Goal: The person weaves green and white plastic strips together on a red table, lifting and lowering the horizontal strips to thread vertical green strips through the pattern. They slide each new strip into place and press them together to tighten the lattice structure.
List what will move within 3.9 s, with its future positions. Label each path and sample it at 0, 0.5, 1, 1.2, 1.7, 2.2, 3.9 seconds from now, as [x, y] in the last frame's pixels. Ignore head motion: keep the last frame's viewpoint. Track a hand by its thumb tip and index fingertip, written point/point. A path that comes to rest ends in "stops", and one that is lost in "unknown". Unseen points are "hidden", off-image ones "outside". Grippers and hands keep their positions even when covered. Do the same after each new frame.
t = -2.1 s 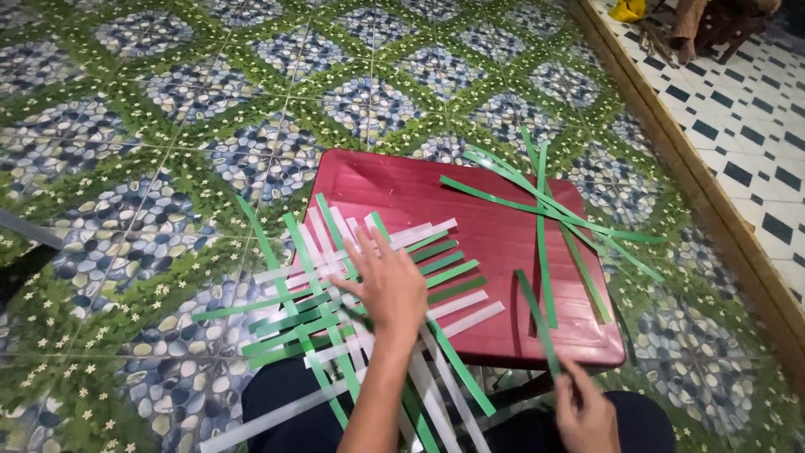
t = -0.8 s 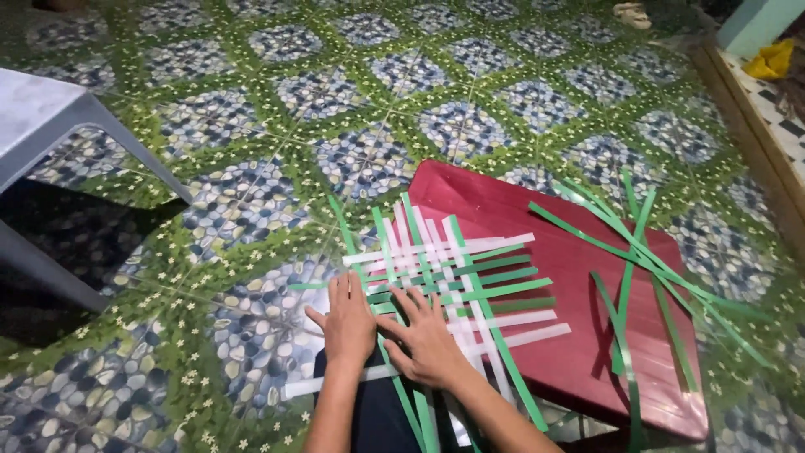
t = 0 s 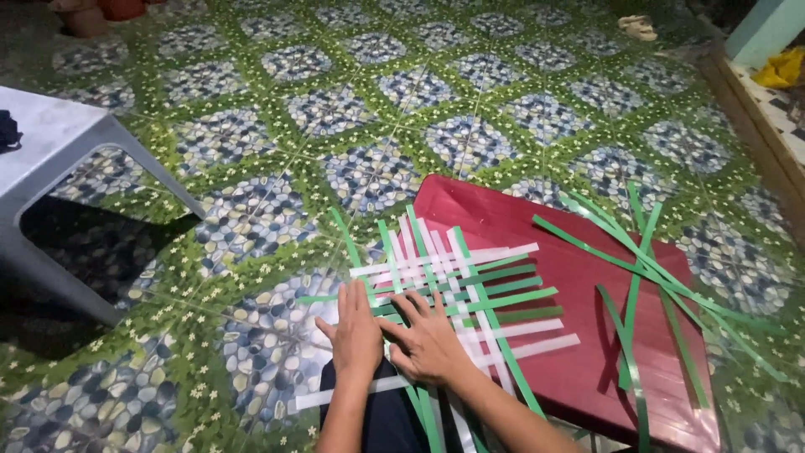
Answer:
green and white woven strip lattice: [429, 299] [433, 298] [445, 289] [446, 284] [445, 275] [450, 269] [459, 277]
left hand: [361, 323]/[360, 281] [374, 315]/[370, 281] [398, 303]/[388, 268] [392, 296]/[380, 266] [399, 275]/[387, 252] [397, 262]/[386, 240] [406, 267]/[390, 248]
right hand: [392, 345]/[377, 320] [395, 340]/[391, 316] [411, 325]/[405, 306] [414, 317]/[407, 300] [420, 306]/[417, 298] [423, 303]/[418, 296] [456, 420]/[485, 412]

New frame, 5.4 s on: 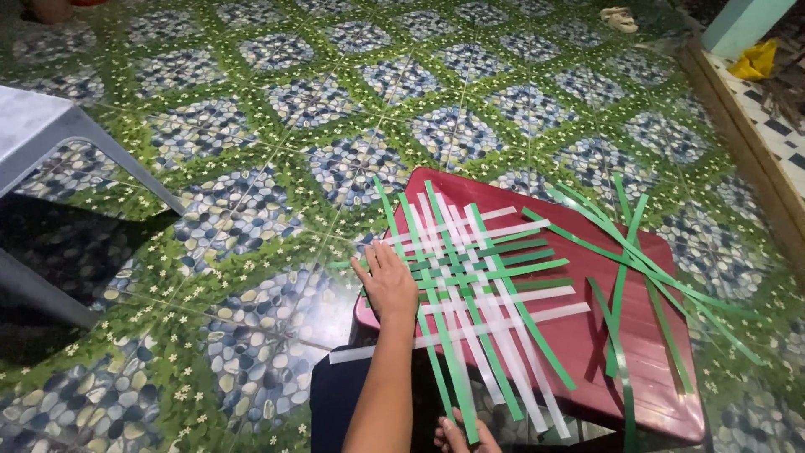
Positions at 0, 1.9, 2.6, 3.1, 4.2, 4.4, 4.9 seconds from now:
right hand: [444, 419]/[447, 411] [475, 422]/[471, 440] [435, 277]/[436, 273] [400, 271]/[427, 266] [404, 293]/[424, 260] [405, 298]/[421, 260] [415, 292]/[413, 282]

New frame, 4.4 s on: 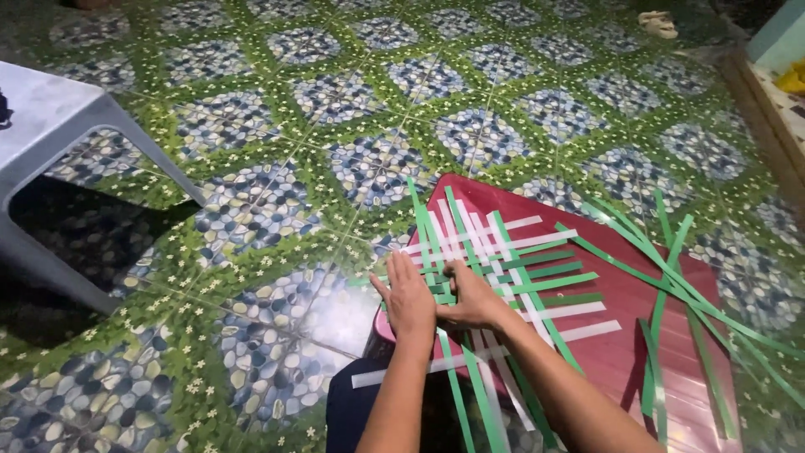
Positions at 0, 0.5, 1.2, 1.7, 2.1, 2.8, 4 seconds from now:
left hand: [416, 276]/[404, 253] [419, 274]/[405, 252] [413, 267]/[404, 252] [412, 270]/[406, 251] [414, 276]/[405, 252] [428, 274]/[417, 247] [432, 272]/[421, 241]
right hand: [426, 310]/[445, 271] [437, 305]/[435, 293] [427, 305]/[447, 287] [423, 281]/[446, 277] [420, 282]/[449, 276] [432, 279]/[447, 272] [462, 255]/[447, 233]

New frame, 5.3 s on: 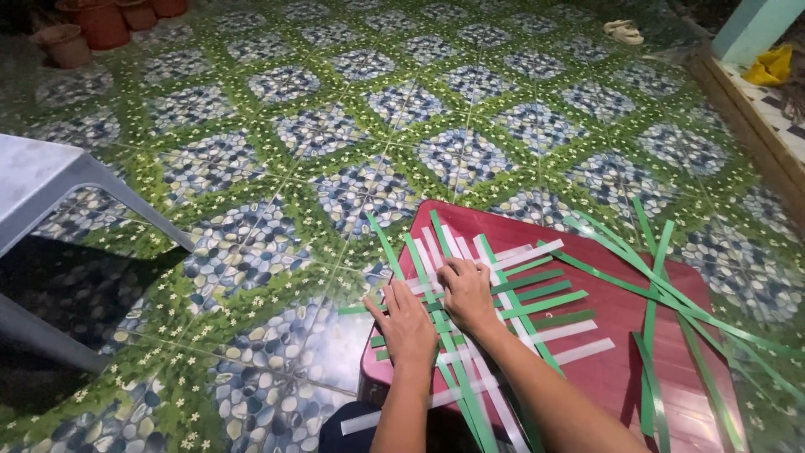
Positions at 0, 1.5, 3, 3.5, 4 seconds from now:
right hand: [450, 281]/[442, 282] [481, 287]/[472, 277] [435, 330]/[424, 321] [395, 282]/[413, 283] [396, 278]/[413, 279]

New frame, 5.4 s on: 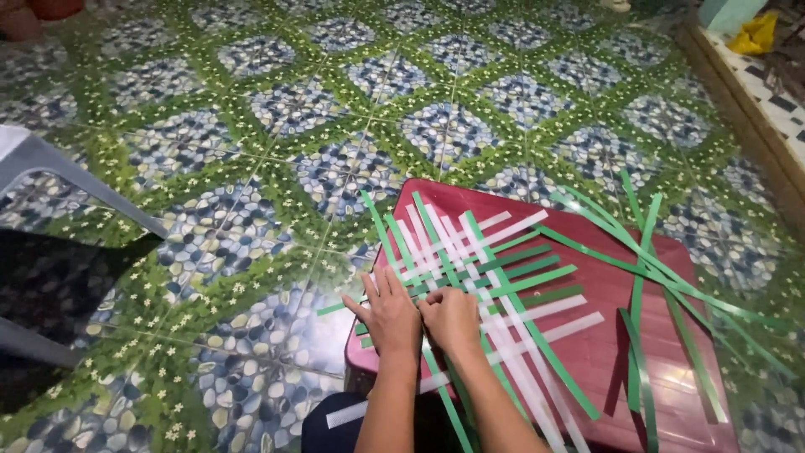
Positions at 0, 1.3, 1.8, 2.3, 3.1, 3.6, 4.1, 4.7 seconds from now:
right hand: [420, 306]/[424, 306] [427, 304]/[426, 305] [421, 277]/[416, 283] [422, 280]/[415, 287] [426, 301]/[423, 312] [434, 304]/[419, 291] [446, 306]/[437, 294] [446, 298]/[437, 290]

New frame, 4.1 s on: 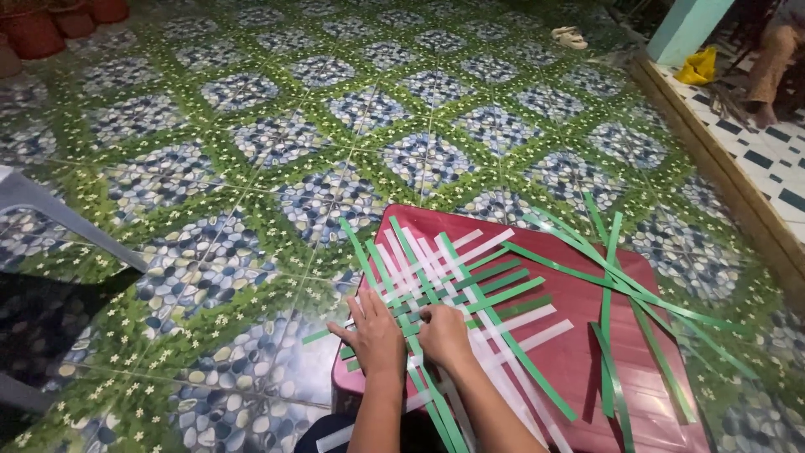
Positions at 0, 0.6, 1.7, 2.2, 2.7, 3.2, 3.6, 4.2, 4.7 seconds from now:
right hand: [430, 326]/[421, 315] [430, 318]/[420, 311] [428, 332]/[424, 323] [444, 349]/[435, 339] [430, 318]/[432, 321] [426, 317]/[427, 312] [429, 305]/[438, 294] [414, 294]/[429, 287] [409, 291]/[423, 280]

